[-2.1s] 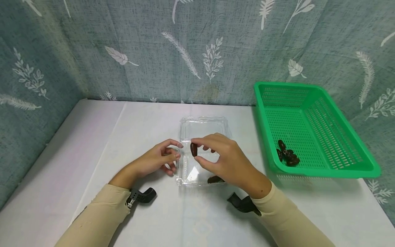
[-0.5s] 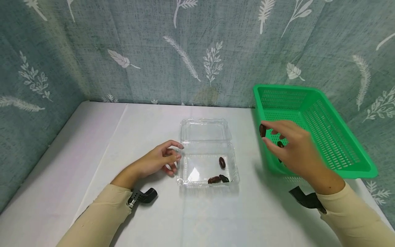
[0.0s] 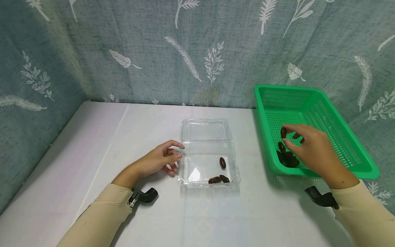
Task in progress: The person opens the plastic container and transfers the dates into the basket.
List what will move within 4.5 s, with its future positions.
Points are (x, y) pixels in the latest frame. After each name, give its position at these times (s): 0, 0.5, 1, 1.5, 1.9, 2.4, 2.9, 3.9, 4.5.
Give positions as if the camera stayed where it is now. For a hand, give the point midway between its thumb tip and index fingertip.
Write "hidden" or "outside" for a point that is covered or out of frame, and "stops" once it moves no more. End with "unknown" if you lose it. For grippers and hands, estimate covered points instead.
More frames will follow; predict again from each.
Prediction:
dark brown date: (283, 132) (281, 145) (279, 150) hidden hidden hidden hidden hidden hidden
right hand: (277, 134) (274, 147) (271, 153) (273, 150) (274, 133) (228, 153) (206, 170) (208, 184) (206, 179)

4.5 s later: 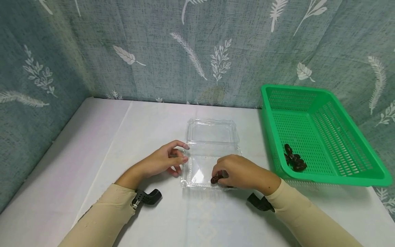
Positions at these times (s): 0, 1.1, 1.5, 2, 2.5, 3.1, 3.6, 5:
dark brown date: (217, 178) (249, 155) (268, 145) (292, 136) (295, 142) (291, 146) (290, 151) hidden
right hand: (211, 181) (241, 155) (261, 146) (285, 137) (288, 142) (285, 148) (282, 154) (253, 145)

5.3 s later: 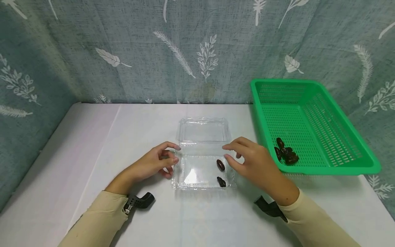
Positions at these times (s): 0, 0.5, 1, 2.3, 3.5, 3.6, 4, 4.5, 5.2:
dark brown date: (220, 165) (219, 165) (220, 164) (223, 153) (287, 134) (290, 136) (293, 142) (290, 139) (290, 139)
right hand: (220, 152) (213, 159) (213, 164) (214, 156) (276, 136) (279, 137) (281, 144) (282, 137) (249, 139)

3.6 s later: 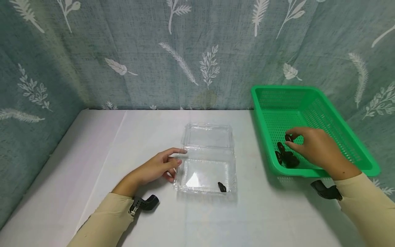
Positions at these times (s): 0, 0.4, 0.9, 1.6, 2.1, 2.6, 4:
blackish wrinkled date: (222, 187) (222, 187) (222, 187) (222, 187) (222, 187) (223, 185) (221, 174)
right hand: (279, 141) (281, 147) (282, 141) (250, 142) (217, 170) (213, 180) (216, 175)

